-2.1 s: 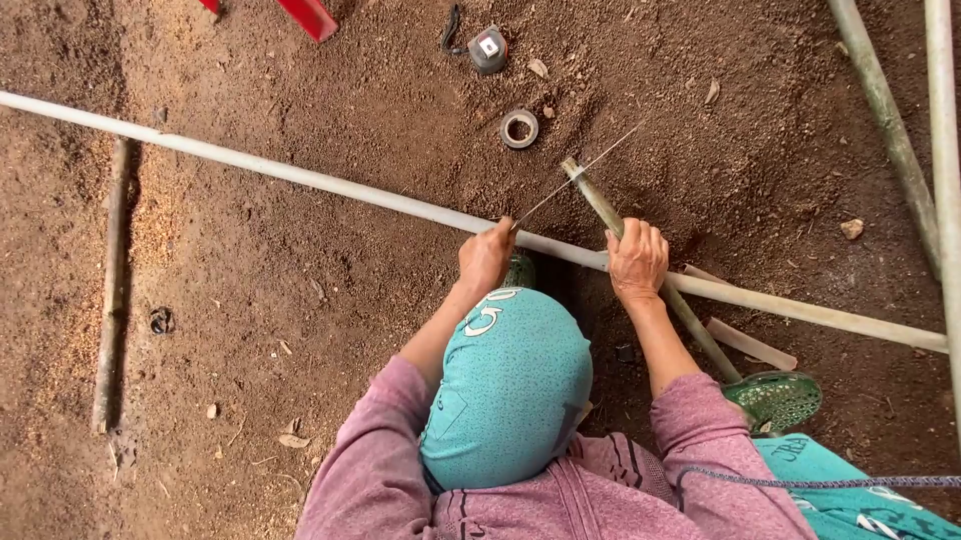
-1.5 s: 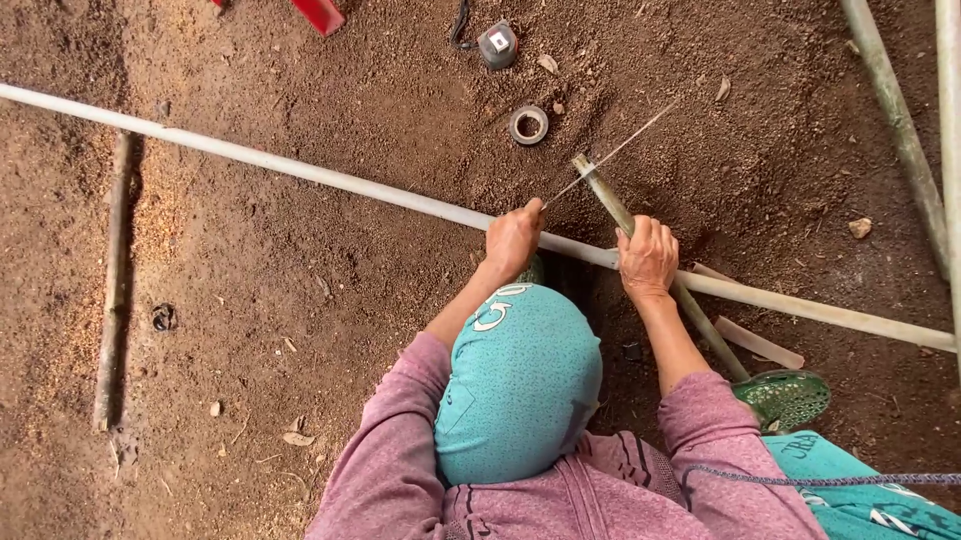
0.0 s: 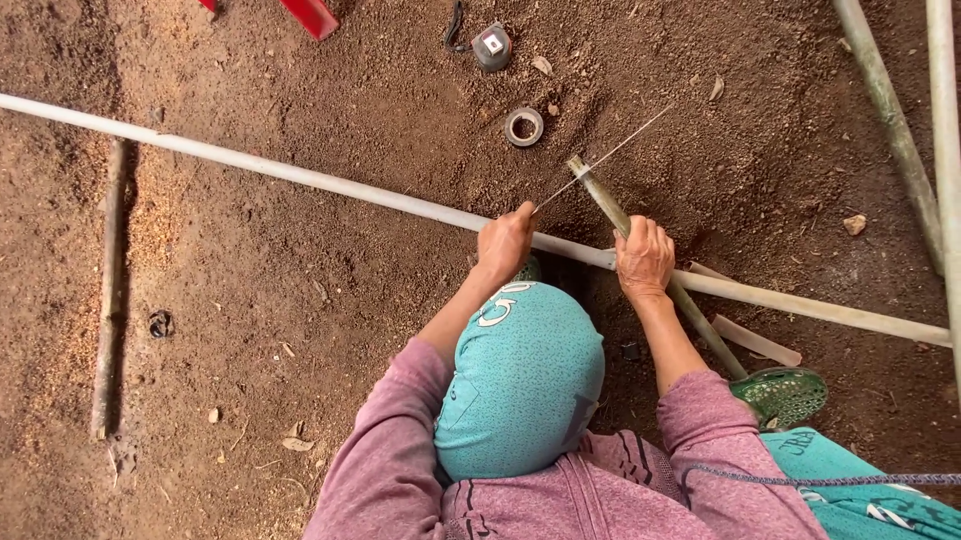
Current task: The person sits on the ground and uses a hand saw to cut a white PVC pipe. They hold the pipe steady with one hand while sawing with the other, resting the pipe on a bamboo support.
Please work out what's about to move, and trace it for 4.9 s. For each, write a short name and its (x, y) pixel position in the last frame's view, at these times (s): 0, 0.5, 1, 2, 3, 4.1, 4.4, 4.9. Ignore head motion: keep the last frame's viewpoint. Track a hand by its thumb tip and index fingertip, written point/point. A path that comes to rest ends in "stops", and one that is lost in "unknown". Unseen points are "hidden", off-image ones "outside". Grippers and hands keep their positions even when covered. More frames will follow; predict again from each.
thin hand saw blade: (599, 162) (597, 163) (598, 165) (608, 150) (599, 151) (614, 152) stops
left hand: (535, 218)/(530, 224) (533, 220)/(529, 225) (535, 222)/(530, 226) (547, 209)/(539, 213) (541, 209)/(535, 214) (548, 212)/(543, 215) stops

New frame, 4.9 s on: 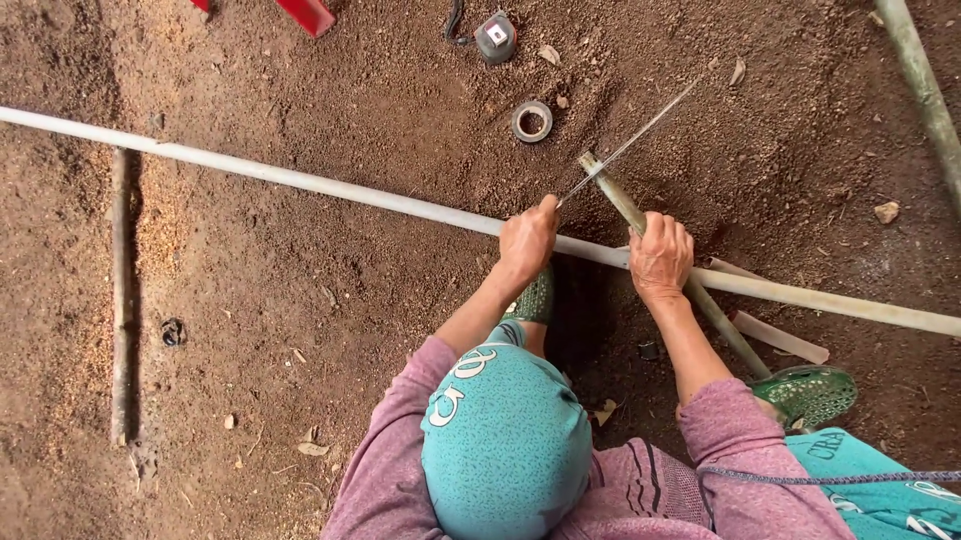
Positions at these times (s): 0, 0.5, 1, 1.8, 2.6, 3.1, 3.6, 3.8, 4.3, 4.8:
thin hand saw blade: (623, 148) (614, 153) (611, 158) (605, 162) (608, 157) (601, 164) (595, 168) (615, 152) (616, 150) (621, 144)
short green bamboo pole with taped tip: (695, 291) (678, 267) (706, 302) stops
left hand: (554, 212)/(552, 218) (552, 218)/(544, 225) (544, 223)/(540, 229) (544, 231)/(539, 238) (547, 228)/(542, 234) (542, 235)/(535, 242) (539, 239)/(533, 246) (556, 215)/(551, 222) stops
right hand: (634, 230)/(647, 217) (627, 216)/(630, 188) (650, 244)/(659, 214) (635, 235)/(655, 221) stops

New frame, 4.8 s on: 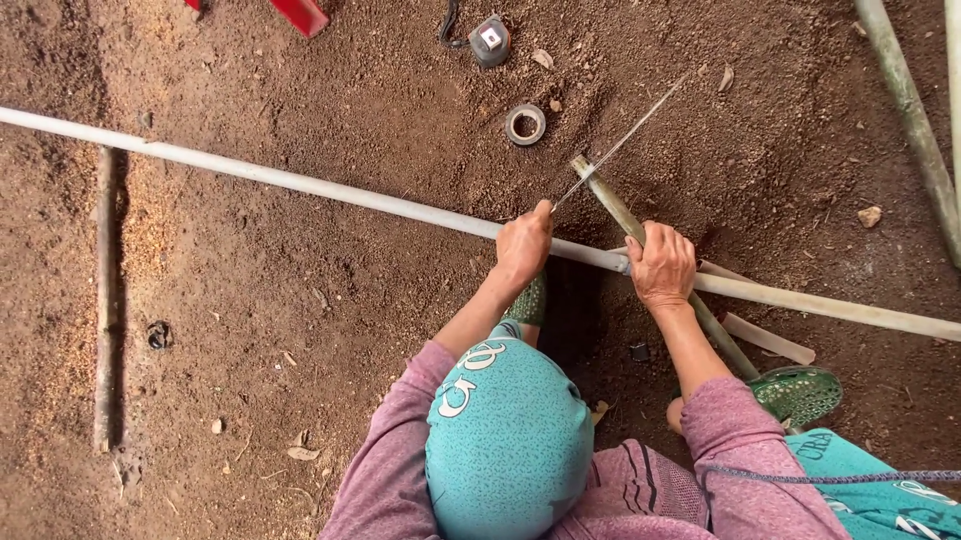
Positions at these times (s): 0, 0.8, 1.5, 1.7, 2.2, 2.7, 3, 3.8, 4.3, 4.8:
thin hand saw blade: (614, 147) (586, 173) (610, 148) (588, 170) (588, 169) (594, 164) (612, 147) (590, 169) (598, 161) (603, 154)
left hand: (551, 218)/(547, 222) (525, 244)/(521, 250) (550, 219)/(544, 224) (525, 243)/(522, 248) (528, 236)/(523, 245) (532, 234)/(527, 239) (549, 215)/(545, 220) (528, 242)/(522, 248) (535, 232)/(531, 237) (542, 223)/(537, 230)

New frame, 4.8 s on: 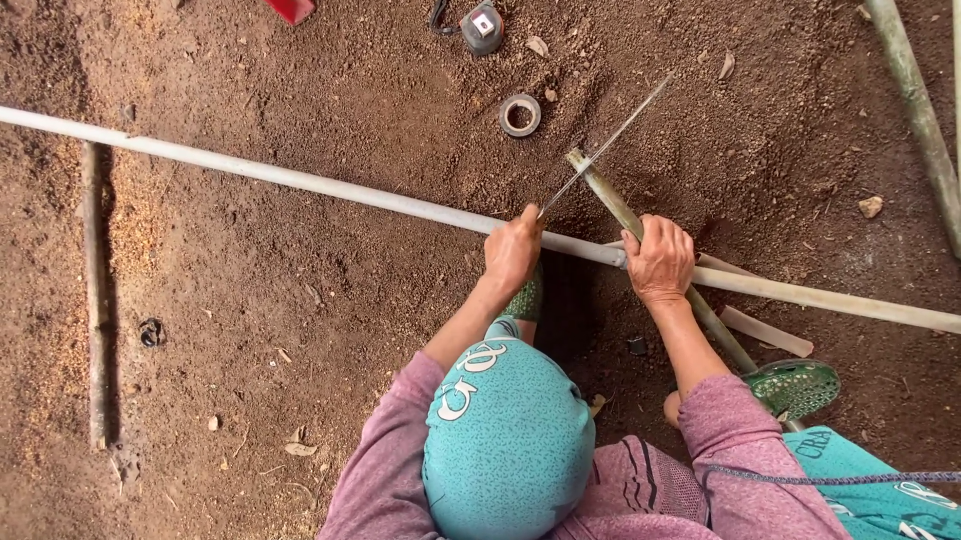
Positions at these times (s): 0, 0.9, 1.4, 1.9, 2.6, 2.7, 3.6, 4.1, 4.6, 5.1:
thin hand saw blade: (602, 148) (613, 142) (610, 146) (604, 150) (618, 139) (599, 153) (614, 140) (611, 142) (609, 144) (560, 175)

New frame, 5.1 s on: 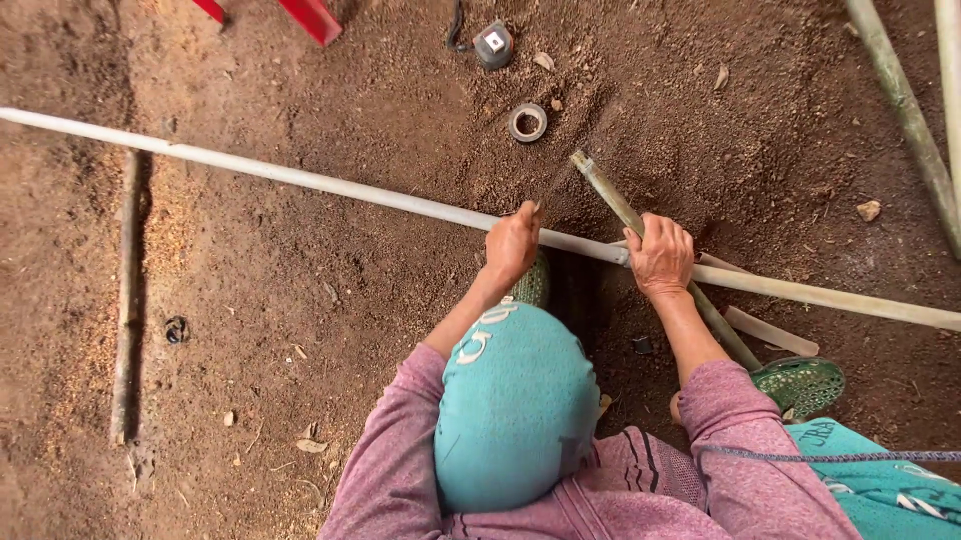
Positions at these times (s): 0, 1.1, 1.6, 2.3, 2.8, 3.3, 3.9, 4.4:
thin hand saw blade: (562, 177) (540, 137) (604, 155) (599, 150) (592, 151) (590, 149) (596, 148) (590, 154)
short green bamboo pole with taped tip: (697, 297) (694, 289) (687, 289) (690, 290) (686, 289) stops
left hand: (538, 212)/(535, 221) (531, 168)/(526, 181) (547, 226)/(542, 229) (540, 219)/(536, 225) (538, 224)/(533, 230) (537, 210)/(533, 219) stops
right hand: (624, 230)/(644, 215) (628, 228)/(645, 206) (619, 228)/(635, 202) (622, 248)/(642, 214) stops

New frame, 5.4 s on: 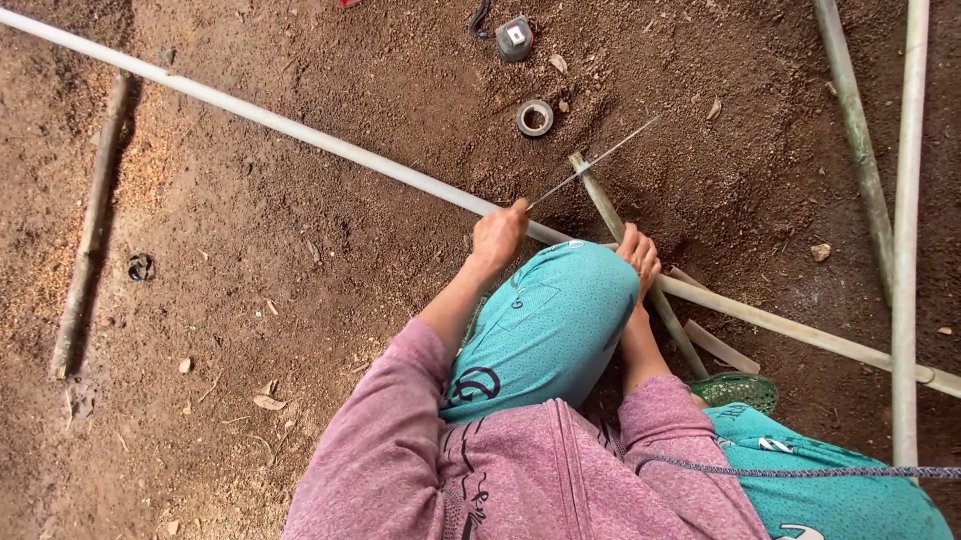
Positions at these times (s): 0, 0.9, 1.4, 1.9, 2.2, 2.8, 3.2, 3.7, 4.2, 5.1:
thin hand saw blade: (590, 165) (607, 154) (607, 154) (605, 156) (579, 172) (587, 167) (578, 173) (579, 170) (574, 176) (590, 162)
left hand: (524, 216)/(524, 218) (541, 202)/(539, 207) (537, 202)/(537, 208) (542, 203)/(535, 209) (512, 219)/(510, 226) (520, 212)/(517, 220) (511, 224)/(508, 231) (514, 224)/(513, 227) (510, 229)/(506, 234) (523, 211)/(522, 218)

